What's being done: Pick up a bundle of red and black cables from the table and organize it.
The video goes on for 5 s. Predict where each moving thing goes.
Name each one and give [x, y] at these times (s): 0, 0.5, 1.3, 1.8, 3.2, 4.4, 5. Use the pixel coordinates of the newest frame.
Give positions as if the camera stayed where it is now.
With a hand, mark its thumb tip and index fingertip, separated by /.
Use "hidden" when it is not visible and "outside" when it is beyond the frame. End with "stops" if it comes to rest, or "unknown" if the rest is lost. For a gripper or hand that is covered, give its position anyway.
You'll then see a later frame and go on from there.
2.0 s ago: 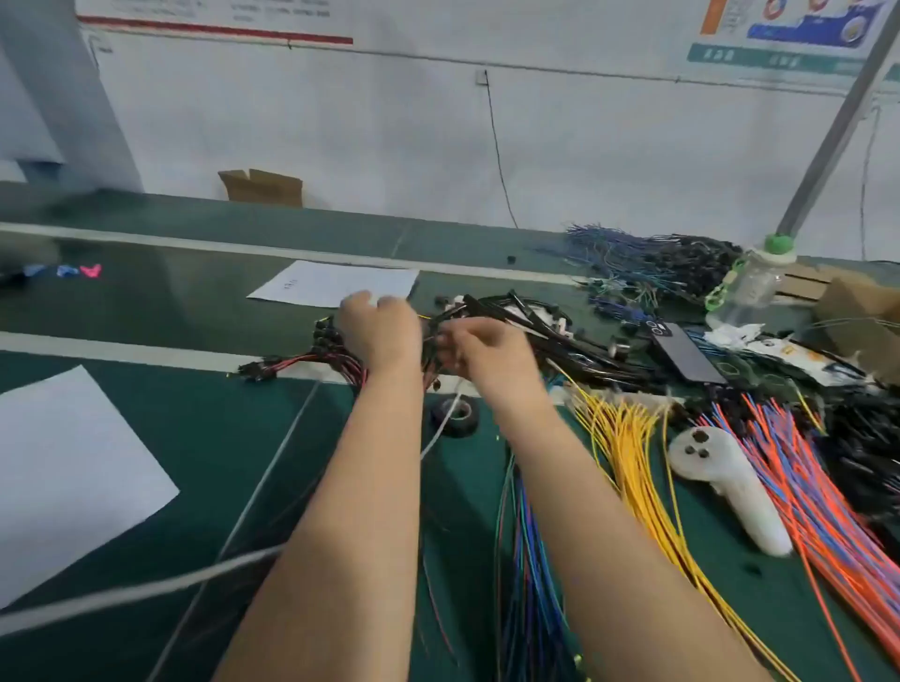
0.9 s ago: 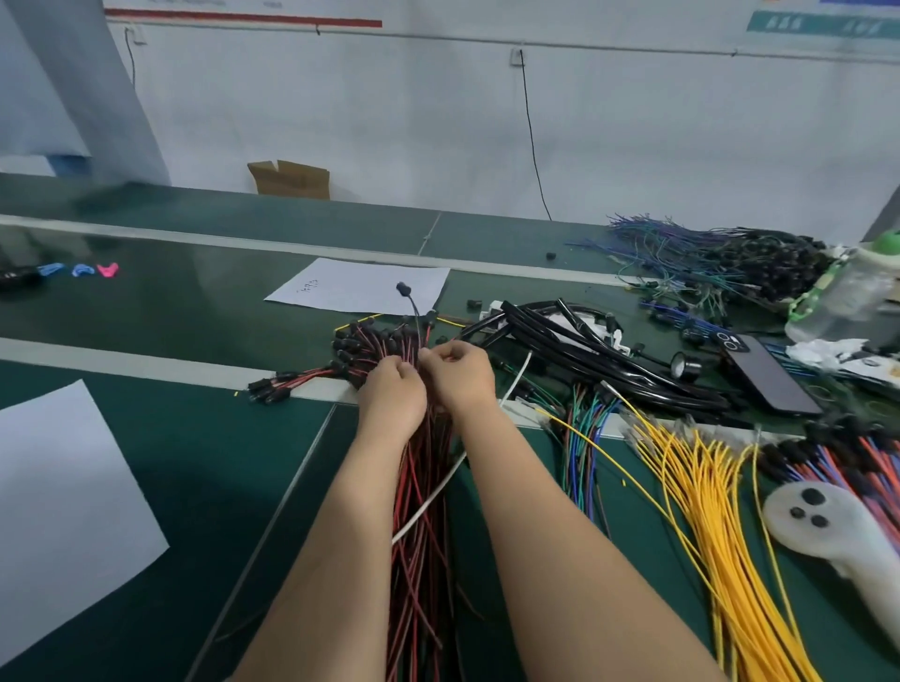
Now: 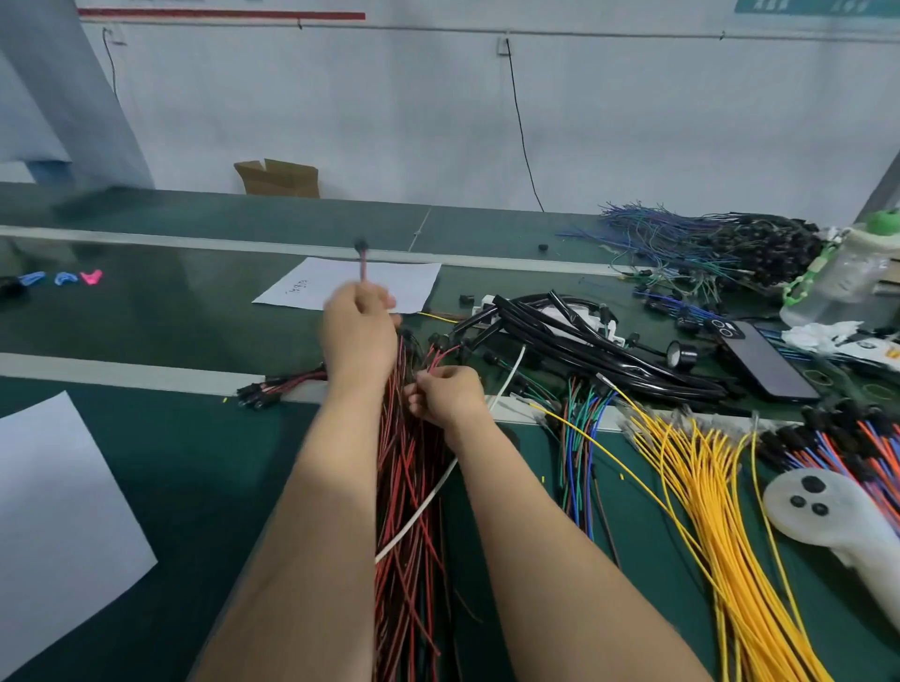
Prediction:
bundle of red, blue, yellow and orange cables: [368, 316] [513, 404] [507, 500] [537, 509] [521, 506] [569, 522] [575, 528]
left hand: [361, 282]/[393, 287] [550, 278]/[559, 286] [531, 457]/[531, 475] [567, 468]/[558, 483] [604, 424]/[627, 438] [614, 483]/[609, 553] [608, 493]/[614, 510]
right hand: [419, 382]/[416, 379] [585, 402]/[575, 402] [640, 463]/[635, 486] [797, 494]/[776, 473] [680, 417]/[677, 448] [613, 468]/[612, 488] [614, 474]/[627, 496]

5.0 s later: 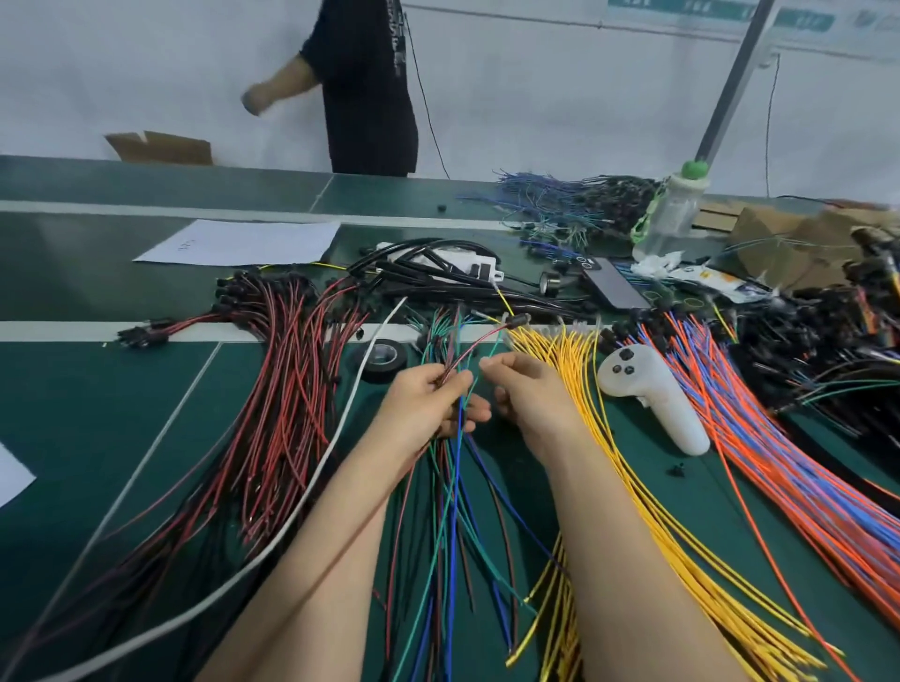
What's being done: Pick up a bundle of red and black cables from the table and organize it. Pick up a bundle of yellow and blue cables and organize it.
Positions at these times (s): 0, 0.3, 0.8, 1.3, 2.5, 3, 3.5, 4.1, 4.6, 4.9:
bundle of red, blue, yellow and orange cables: [447, 405] [451, 404] [449, 408] [448, 408] [422, 345] [501, 416] [517, 410] [544, 322] [593, 369] [519, 340]
left hand: [470, 372]/[475, 384] [468, 368]/[470, 379] [465, 367]/[481, 374] [461, 365]/[476, 375] [430, 226]/[438, 240] [517, 354]/[537, 361] [532, 351]/[551, 356] [569, 191]/[596, 199] [604, 294]/[617, 294] [503, 231]/[531, 244]
right hand: [479, 361]/[486, 373] [480, 359]/[488, 368] [473, 362]/[472, 376] [476, 360]/[480, 369] [578, 393]/[579, 396] [584, 352]/[582, 368] [556, 352]/[552, 357] [699, 389]/[709, 396] [624, 294]/[618, 302] [531, 296]/[533, 351]

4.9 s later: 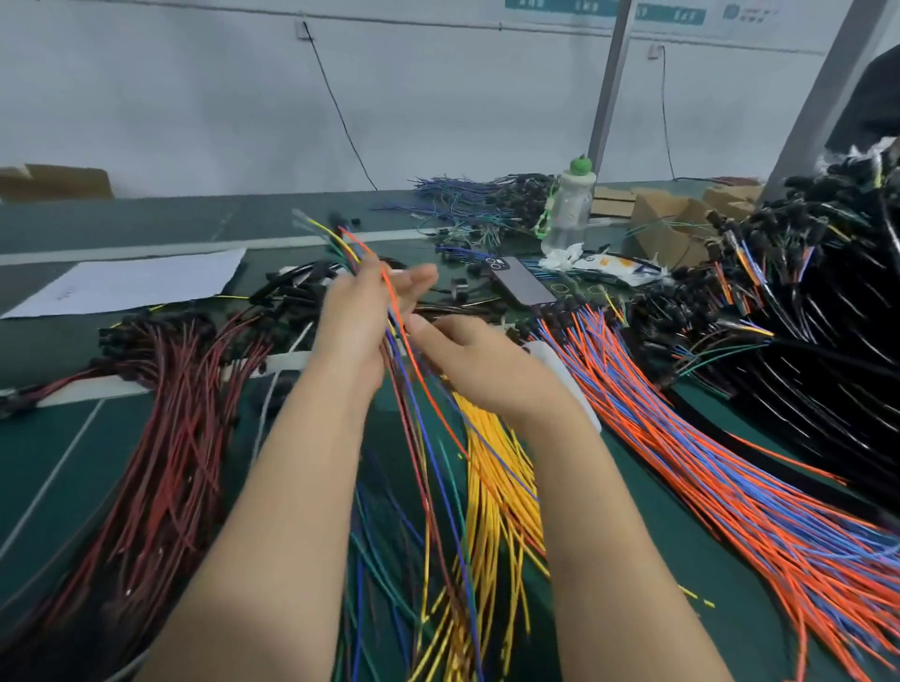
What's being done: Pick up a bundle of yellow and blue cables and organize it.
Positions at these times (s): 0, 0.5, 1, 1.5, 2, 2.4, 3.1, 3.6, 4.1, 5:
bundle of red, blue, yellow and orange cables: [401, 359] [387, 327] [511, 335] [513, 358] [514, 363] [498, 361] [521, 362] [529, 374] [553, 325] [571, 325]
black cable sleeve: hidden hidden hidden hidden hidden hidden hidden hidden [427, 311] [417, 248]
left hand: [374, 252]/[402, 263] [371, 258]/[430, 317] [427, 378]/[440, 407] [408, 406]/[422, 427] [396, 375]/[416, 398] [383, 362]/[418, 366] [412, 399]/[418, 392] [413, 381]/[419, 377] [419, 313]/[424, 296] [424, 243]/[430, 231]
right hand: [401, 316]/[414, 369] [429, 204]/[422, 261] [504, 280]/[478, 313] [494, 320]/[468, 352] [494, 324]/[465, 353] [442, 327]/[416, 363] [491, 323]/[454, 349] [487, 332]/[466, 349] [530, 285]/[493, 293] [550, 287]/[513, 290]

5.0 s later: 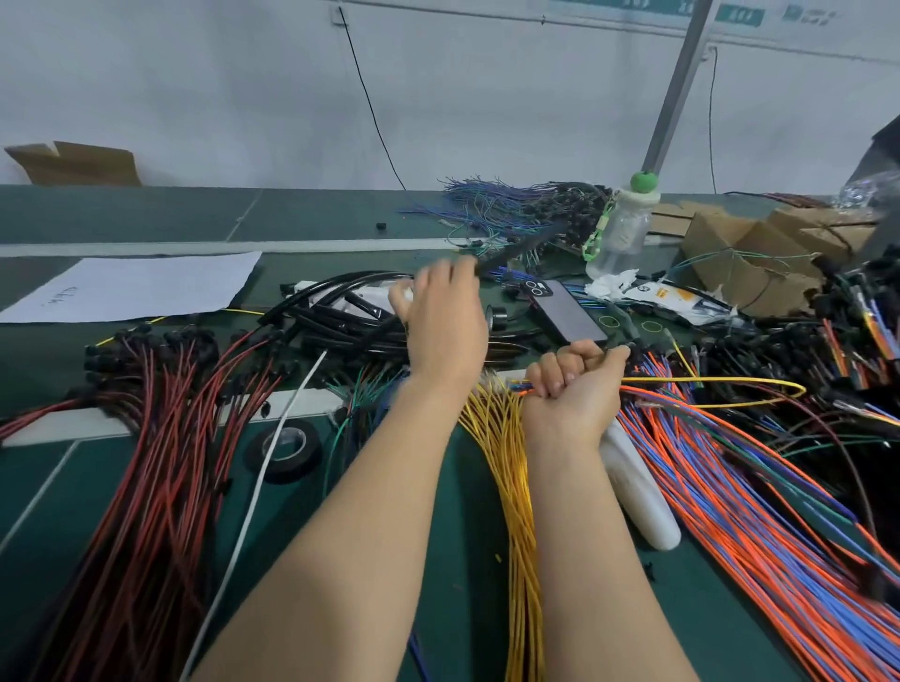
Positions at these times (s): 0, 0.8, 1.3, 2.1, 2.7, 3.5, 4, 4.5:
bundle of red, blue, yellow and orange cables: [647, 397] [592, 446] [620, 472] [633, 481] [641, 482] [581, 476] [526, 447] [496, 458]
black cable sleeve: [457, 281] [253, 441] [224, 519] [237, 543] [257, 534] [200, 549] [173, 547] [196, 542]
left hand: [467, 276]/[473, 260] [460, 429]/[452, 469] [393, 439]/[411, 455] [418, 455]/[433, 470] [440, 471]/[454, 490] [408, 444]/[428, 442] [374, 432]/[394, 438] [408, 443]/[434, 457]
right hand: [619, 341]/[576, 347] [463, 395]/[459, 437] [563, 407]/[542, 431] [570, 409]/[538, 433] [587, 405]/[542, 430] [458, 398]/[405, 421] [536, 393]/[523, 432] [506, 395]/[485, 400]

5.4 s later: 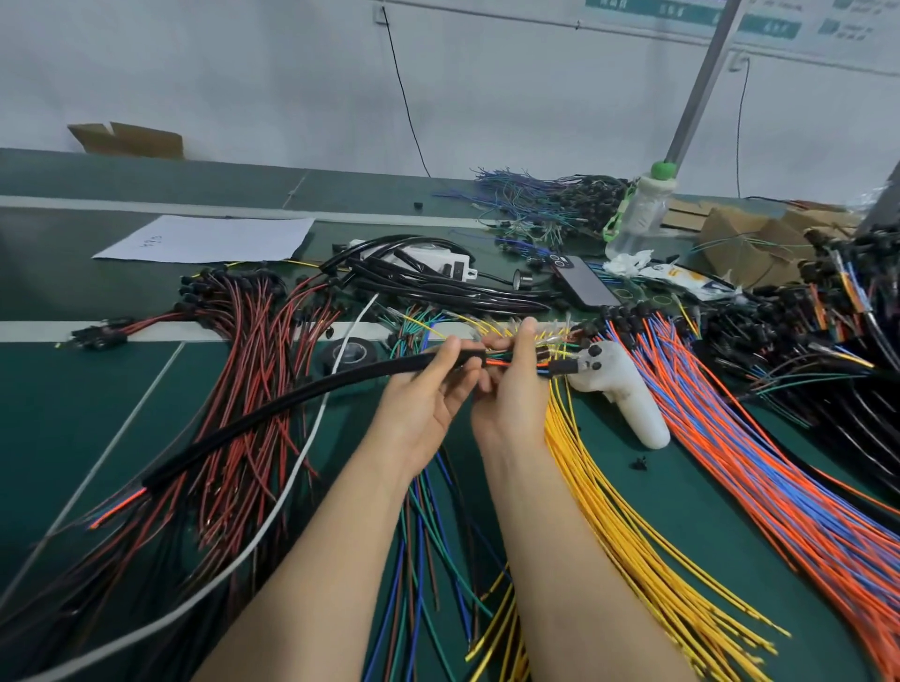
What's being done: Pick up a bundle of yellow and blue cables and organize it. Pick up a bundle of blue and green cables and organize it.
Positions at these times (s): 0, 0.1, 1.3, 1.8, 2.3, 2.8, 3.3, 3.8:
bundle of red, blue, yellow and orange cables: [506, 360] [503, 360] outside hidden hidden hidden hidden hidden
black cable sleeve: [302, 394] [298, 394] [603, 216] outside hidden hidden hidden hidden
bundle of blue and green cables: [527, 231] [527, 231] [527, 231] [527, 231] [527, 231] [518, 219] [526, 210] [498, 166]
left hand: [456, 342]/[476, 346] [455, 342]/[477, 347] [724, 19]/[749, 56] outside [528, 199]/[539, 197] [500, 211]/[498, 218] [512, 204]/[507, 213] [500, 201]/[470, 158]
right hand: [522, 321]/[501, 342] [517, 320]/[491, 334] [793, 62]/[757, 73] outside [580, 224]/[585, 223] [521, 220]/[541, 215] [533, 203]/[533, 208] [514, 148]/[537, 132]

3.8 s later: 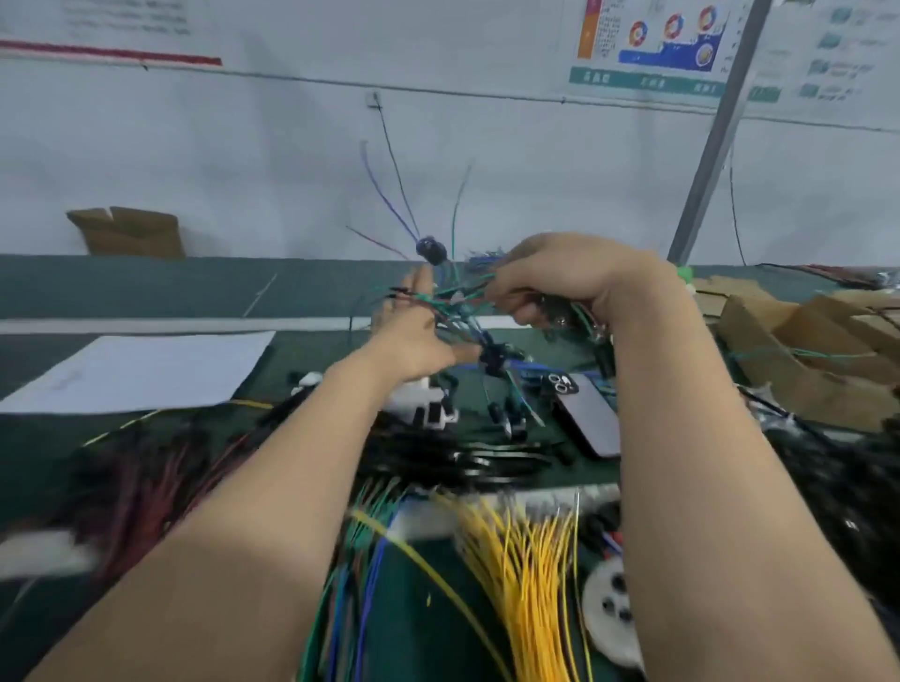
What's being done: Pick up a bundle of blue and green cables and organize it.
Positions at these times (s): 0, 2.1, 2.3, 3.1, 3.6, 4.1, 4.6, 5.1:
bundle of blue and green cables: [471, 309] [294, 566] [298, 572] [340, 618] outside [355, 651] outside outside
right hand: [488, 298]/[516, 288] [301, 486]/[343, 501] [370, 486]/[393, 503] [426, 581]/[436, 553] [399, 543]/[422, 547] [415, 531]/[428, 542] [420, 471]/[415, 502] [472, 541]/[449, 563]

